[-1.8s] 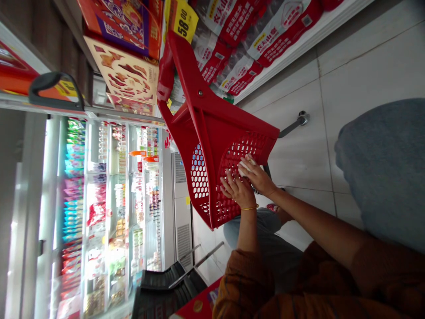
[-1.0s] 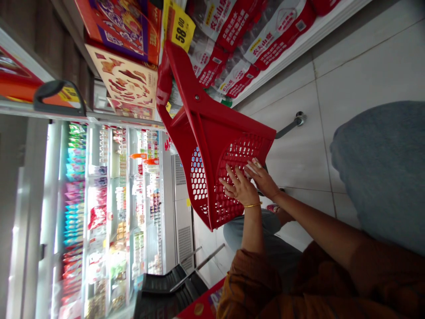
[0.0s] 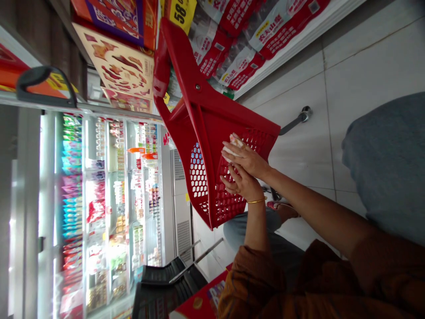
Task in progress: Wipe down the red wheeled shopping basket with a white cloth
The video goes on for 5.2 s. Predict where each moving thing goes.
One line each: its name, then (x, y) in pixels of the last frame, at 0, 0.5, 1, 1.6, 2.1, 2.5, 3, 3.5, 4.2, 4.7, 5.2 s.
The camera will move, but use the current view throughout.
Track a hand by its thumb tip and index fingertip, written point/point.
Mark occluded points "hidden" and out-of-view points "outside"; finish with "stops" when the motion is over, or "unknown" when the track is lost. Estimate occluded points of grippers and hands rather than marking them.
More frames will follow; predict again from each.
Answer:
small white cloth: (233, 146) (242, 149) (257, 154) (247, 156) (251, 155) (259, 155) (257, 153) (236, 142) (250, 142) (262, 148) (244, 144)
left hand: (242, 169)/(234, 162) (242, 170)/(232, 160) (240, 171)/(231, 161) (241, 170)/(232, 160) (241, 171)/(231, 161) (243, 171)/(232, 162) (246, 160)/(235, 151) (243, 160)/(238, 156) (246, 157)/(237, 156) (242, 158)/(237, 157) (241, 158)/(238, 157)
right hand: (232, 160)/(221, 153) (241, 164)/(233, 155) (257, 163)/(248, 155) (246, 168)/(239, 158) (249, 167)/(243, 158) (257, 165)/(250, 156) (254, 165)/(249, 156) (235, 154)/(225, 145) (248, 156)/(241, 146) (262, 157)/(254, 147) (243, 157)/(237, 144)

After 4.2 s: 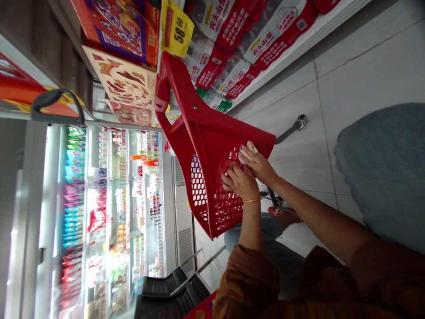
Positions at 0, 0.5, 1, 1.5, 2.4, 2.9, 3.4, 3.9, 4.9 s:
red wheeled shopping basket: (212, 155) (214, 155) (213, 155) (213, 155) (213, 155) (213, 154) (213, 155) (211, 156) (206, 169)
small white cloth: (247, 151) (259, 156) (241, 153) (241, 151) (258, 156) (247, 147) (243, 140) (262, 149) (228, 150)
left hand: (244, 165)/(235, 164) (240, 166)/(235, 164) (239, 166)/(236, 165) (241, 166)/(236, 166) (240, 168)/(234, 162) (242, 165)/(234, 152) (244, 166)/(236, 154) (245, 168)/(236, 154) (233, 177)/(224, 164)
right hand: (245, 164)/(239, 154) (260, 164)/(252, 155) (240, 165)/(234, 153) (239, 164)/(232, 152) (259, 163)/(251, 154) (247, 158)/(240, 147) (243, 152)/(234, 141) (265, 155)/(258, 142) (234, 153)/(220, 141)

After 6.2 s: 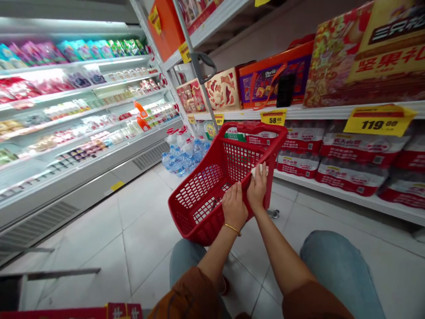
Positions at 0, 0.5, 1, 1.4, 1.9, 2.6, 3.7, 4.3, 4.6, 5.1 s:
small white cloth: (258, 171) (248, 181) (242, 190) (240, 188) (228, 202) (222, 210) (248, 180) (247, 184) (245, 190) (248, 185)
left hand: (241, 200)/(239, 183) (240, 200)/(240, 184) (229, 207)/(228, 193) (221, 214)/(224, 200) (217, 215)/(220, 196) (214, 219)/(214, 200) (225, 210)/(223, 203) (229, 207)/(225, 197) (240, 206)/(236, 193) (242, 209)/(235, 196)
right hand: (255, 176)/(259, 163) (246, 188)/(244, 175) (241, 198)/(233, 187) (238, 195)/(235, 182) (228, 211)/(223, 197) (218, 222)/(213, 209) (247, 188)/(240, 182) (246, 192)/(239, 187) (244, 201)/(236, 192) (248, 195)/(240, 188)

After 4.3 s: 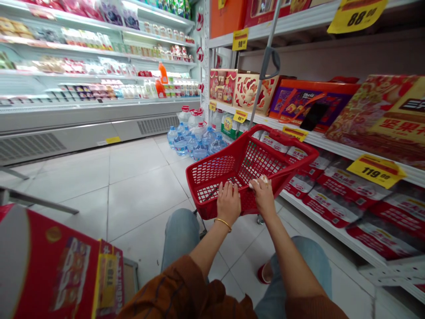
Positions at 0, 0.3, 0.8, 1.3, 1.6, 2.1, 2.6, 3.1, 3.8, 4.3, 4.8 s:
red wheeled shopping basket: (242, 175) (240, 175) (240, 175) (237, 178) (235, 179) (235, 181) (239, 178) (240, 179) (240, 180) (242, 178) (249, 174)
small white cloth: (258, 182) (255, 186) (260, 182) (261, 183) (261, 184) (260, 186) (265, 185) (263, 190) (279, 188) (277, 191) (276, 194)
left hand: (239, 194)/(237, 185) (248, 196)/(247, 185) (248, 199)/(246, 187) (241, 200)/(239, 189) (234, 200)/(233, 190) (228, 198)/(228, 190) (252, 192)/(253, 179) (258, 195)/(256, 184) (259, 197)/(254, 187) (257, 195)/(256, 179) (264, 195)/(271, 181)
right hand: (255, 188)/(249, 182) (251, 194)/(247, 185) (257, 190)/(251, 183) (260, 189)/(253, 182) (261, 189)/(254, 182) (260, 191)/(254, 183) (257, 193)/(253, 184) (264, 194)/(258, 186) (278, 193)/(274, 184) (277, 196)/(274, 184) (271, 200)/(275, 191)

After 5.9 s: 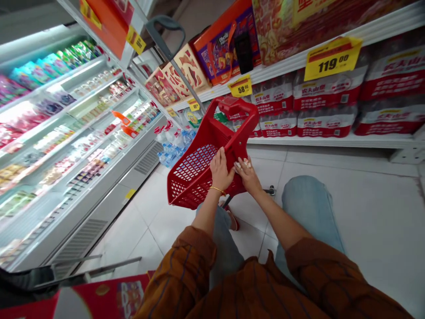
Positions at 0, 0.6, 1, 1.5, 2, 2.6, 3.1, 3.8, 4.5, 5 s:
small white cloth: (241, 165) (240, 162) (233, 160) (235, 161) (238, 168) (232, 165) (237, 174) (242, 177) (243, 179) (240, 171)
left hand: (234, 166)/(223, 149) (235, 164)/(221, 148) (226, 165)/(221, 150) (226, 166)/(224, 155) (230, 171)/(227, 156) (226, 176)/(229, 166) (229, 179)/(234, 172) (229, 178)/(234, 171) (230, 178)/(233, 171) (232, 176)/(238, 167)
right hand: (242, 172)/(234, 165) (240, 171)/(233, 163) (234, 164)/(227, 156) (231, 169)/(229, 161) (235, 175)/(232, 167) (230, 170)/(227, 162) (238, 178)/(234, 171) (241, 181)/(238, 175) (243, 184)/(246, 173) (239, 175)/(243, 164)

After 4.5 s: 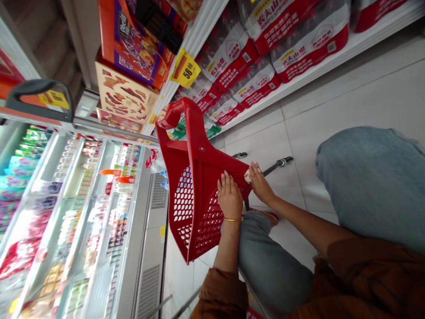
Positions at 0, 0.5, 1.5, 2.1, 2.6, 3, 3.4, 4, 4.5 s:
red wheeled shopping basket: (201, 183) (201, 183) (199, 185) (196, 185) (193, 188) (191, 186) (190, 186) (191, 185) (189, 189)
small white cloth: (249, 175) (240, 170) (245, 177) (246, 178) (232, 176) (222, 172) (225, 174) (211, 169) (219, 172)
left hand: (234, 185)/(232, 175) (235, 182)/(235, 168) (241, 178)/(243, 170) (237, 178)/(238, 170) (230, 179)/(232, 171) (219, 179)/(221, 168) (213, 178)/(216, 167) (205, 175)/(210, 165) (199, 176)/(204, 166)
right hand: (253, 179)/(249, 167) (243, 175)/(239, 161) (249, 181)/(244, 168) (248, 184)/(244, 171) (235, 181)/(229, 169) (225, 178)/(219, 165) (230, 179)/(223, 167) (214, 174)/(206, 161) (223, 175)/(217, 164)

